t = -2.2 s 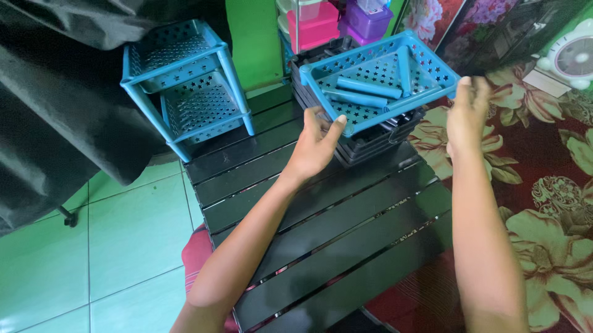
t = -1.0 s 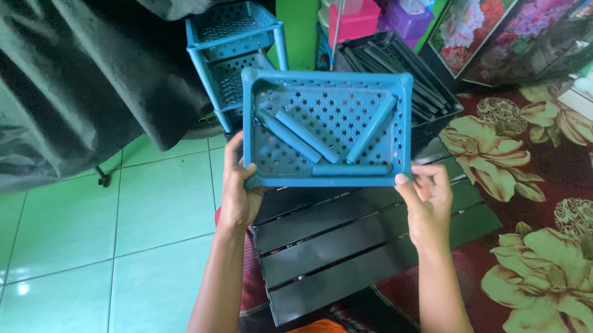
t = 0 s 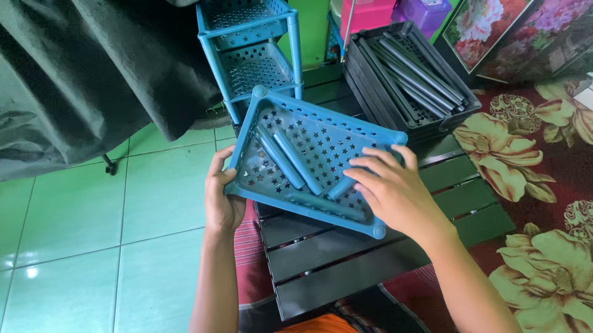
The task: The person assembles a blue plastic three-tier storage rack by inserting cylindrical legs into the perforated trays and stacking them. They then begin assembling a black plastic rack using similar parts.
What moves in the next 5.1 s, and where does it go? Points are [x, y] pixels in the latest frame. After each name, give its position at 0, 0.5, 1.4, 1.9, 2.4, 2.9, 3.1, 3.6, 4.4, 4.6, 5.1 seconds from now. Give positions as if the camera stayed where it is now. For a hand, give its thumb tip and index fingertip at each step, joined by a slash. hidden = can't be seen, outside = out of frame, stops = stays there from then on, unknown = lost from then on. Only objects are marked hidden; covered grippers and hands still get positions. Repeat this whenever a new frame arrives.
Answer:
blue perforated tray: [313, 159] [318, 167] [326, 164] [316, 154] [317, 161] [323, 156] stops
blue cylindrical leg: [347, 182] [435, 84] [413, 91] stops
blue cylindrical leg: [297, 162] [300, 166] [309, 166] [309, 154] [329, 133] [386, 99] [428, 79] [418, 75] stops
blue cylindrical leg: [279, 158] [283, 160] [294, 164] [293, 153] [301, 151] [303, 150] [305, 157] [321, 146] [360, 149] [354, 140] [436, 82]
blue cylindrical leg: [326, 205] [328, 206] [323, 199] [310, 185] [328, 189] [337, 187] stops
left hand: [229, 171]/[239, 146] [234, 172]/[244, 150] [249, 173]/[258, 153] [249, 167]/[256, 151] [258, 164]/[250, 145] [294, 145]/[291, 123] [291, 151]/[305, 130] [309, 152]/[312, 138] [341, 147]/[348, 141] [336, 144]/[330, 128] [336, 154]/[334, 142]
right hand: [357, 190]/[347, 174] [436, 97]/[441, 80] [329, 184]/[334, 175] [324, 184]/[333, 178] [343, 158]/[344, 156] [398, 134]/[395, 135] [439, 110]/[444, 112] [416, 117]/[416, 113] [378, 139]/[378, 121] [374, 148]/[383, 127] [443, 102]/[454, 92]

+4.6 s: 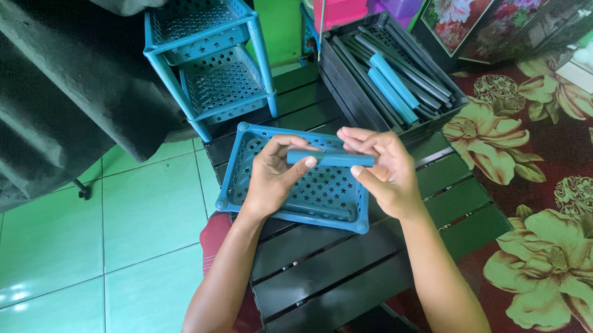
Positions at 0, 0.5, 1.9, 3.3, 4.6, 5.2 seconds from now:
blue perforated tray: [295, 179] [295, 179] [295, 179] [296, 177] [321, 182] [331, 191]
blue cylindrical leg: [330, 158] [413, 84] stops
blue cylindrical leg: [317, 209] [317, 209] [316, 171] [417, 68] [430, 72] [430, 72]
left hand: [312, 162]/[304, 145] [313, 172]/[310, 160] [301, 171]/[303, 147] [327, 234]/[334, 217] [277, 166]/[245, 144] [293, 159]/[267, 133]
right hand: [353, 166]/[360, 144] [422, 106]/[433, 94] [333, 185]/[337, 172] [448, 81]/[443, 74] [375, 176]/[373, 172] [422, 145]/[422, 141]

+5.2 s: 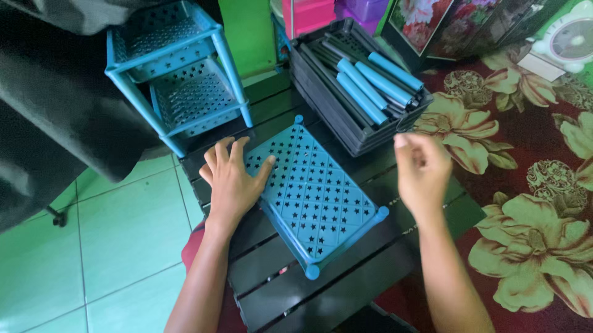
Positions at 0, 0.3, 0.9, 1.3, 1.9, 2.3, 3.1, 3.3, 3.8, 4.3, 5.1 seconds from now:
blue perforated tray: [313, 192] [309, 190] [307, 194] [264, 177] [293, 168] [285, 174] [297, 149] [302, 151] [302, 149] [295, 149] [296, 148]
blue cylindrical leg: [384, 83] [384, 83] [391, 83] [326, 146] [332, 112] [326, 104] [369, 64] [367, 64] [366, 63] [352, 63] [339, 57]
left hand: [272, 163]/[245, 138] [251, 176]/[232, 138] [236, 166]/[231, 146] [185, 164]/[153, 151] [223, 143]/[215, 67] [277, 98]/[294, 81] [294, 70]/[313, 46] [302, 69]/[320, 45] [298, 71]/[301, 32] [288, 66]/[298, 21] [288, 63]/[294, 16]
right hand: [398, 142]/[398, 138] [409, 100]/[419, 81] [416, 114]/[409, 111] [359, 163]/[343, 159] [347, 144]/[334, 146] [350, 129]/[340, 125] [416, 75]/[406, 57] [414, 73]/[402, 58] [396, 72]/[401, 53] [375, 66]/[379, 61] [340, 77]/[355, 48]

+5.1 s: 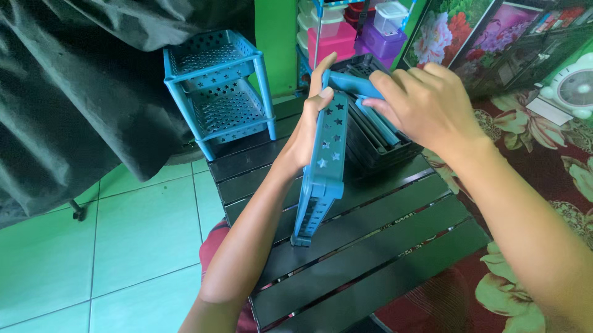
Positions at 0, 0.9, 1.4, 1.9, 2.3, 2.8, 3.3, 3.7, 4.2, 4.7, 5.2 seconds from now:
blue perforated tray: [323, 162] [331, 164] [329, 161] [331, 162] [334, 166] [333, 167] [303, 161] [314, 158] [319, 164] [322, 146] [323, 151]
blue cylindrical leg: [386, 118] [386, 118] [386, 118] [386, 118] [386, 118] [386, 118] [386, 118] [386, 105] [445, 119] [450, 136] [454, 152]
blue cylindrical leg: [369, 88] [373, 90] [377, 91] [379, 92] [379, 95] [389, 98] [348, 80] [361, 84] [372, 91] [378, 91] [377, 65]
left hand: [327, 90]/[332, 53] [335, 94]/[337, 58] [335, 94]/[342, 57] [340, 95]/[342, 55] [347, 99]/[349, 58] [346, 99]/[356, 72] [295, 95]/[303, 70] [307, 91]/[326, 93] [328, 189]/[327, 101] [323, 166]/[337, 137] [328, 100]/[333, 96]
right hand: [368, 105]/[383, 82] [372, 96]/[374, 80] [371, 105]/[377, 88] [374, 103]/[373, 88] [375, 105]/[383, 89] [413, 72]/[385, 90] [390, 121]/[398, 114] [400, 114]/[405, 110] [446, 133]/[434, 132] [444, 141]/[433, 141] [442, 146]/[435, 148]

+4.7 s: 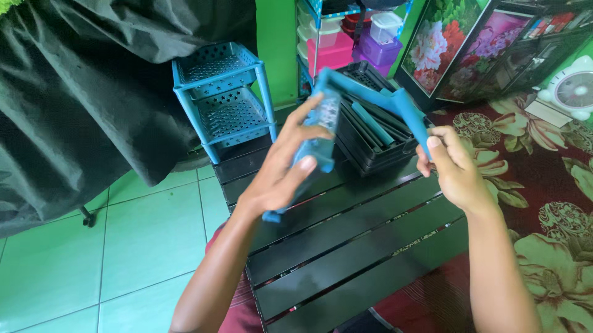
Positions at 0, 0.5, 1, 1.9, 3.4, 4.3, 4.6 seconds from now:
blue perforated tray: [313, 143] [315, 149] [321, 144] [327, 150] [321, 151] stops
blue cylindrical leg: [414, 123] [397, 128] hidden hidden hidden hidden hidden
blue cylindrical leg: [361, 92] [360, 68] [374, 70] [375, 74] [368, 73] [360, 72] [365, 75]
left hand: [314, 161]/[327, 135] [317, 101]/[323, 99] [315, 56]/[341, 67] [326, 73]/[352, 77] [318, 72]/[346, 75] [314, 73]/[339, 79] [317, 74]/[344, 77]
right hand: [432, 138]/[422, 139] [427, 142]/[422, 144] [414, 114]/[418, 104] [417, 109]/[411, 101] [395, 107]/[399, 94] [380, 111]/[390, 79] [381, 108]/[387, 89]

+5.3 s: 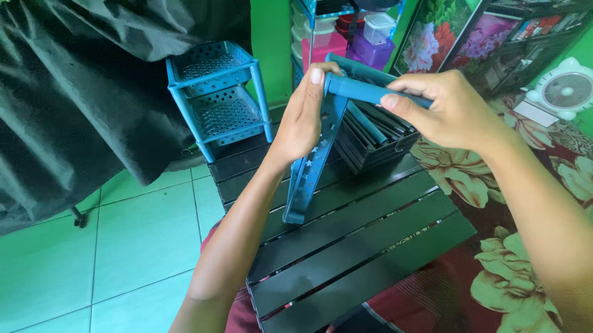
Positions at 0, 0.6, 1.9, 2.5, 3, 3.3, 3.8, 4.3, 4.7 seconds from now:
blue perforated tray: [317, 148] [313, 150] [312, 155] [303, 140] [306, 149] [304, 161] [295, 187] [284, 160] [303, 135]
blue cylindrical leg: [378, 94] [370, 100] [376, 107] [351, 105] [350, 55] [309, 27] [305, 86] [317, 124] [333, 149]
blue cylindrical leg: [364, 71] [364, 71] [364, 68] [338, 56] [351, 81] [357, 93] [347, 153] [342, 194] [347, 211]
left hand: [315, 76]/[339, 80] [308, 79]/[333, 84] [329, 103]/[335, 84] [297, 110]/[299, 92] [277, 67]/[290, 58] [256, 46]/[273, 63] [251, 84]/[278, 91] [281, 138]/[280, 124] [275, 120]/[293, 155]
right hand: [384, 106]/[387, 94] [373, 116]/[383, 93] [393, 110]/[384, 95] [377, 133]/[383, 126] [366, 134]/[369, 125] [356, 150]/[331, 156] [333, 183]/[309, 197] [318, 189]/[295, 204] [321, 187]/[297, 214]

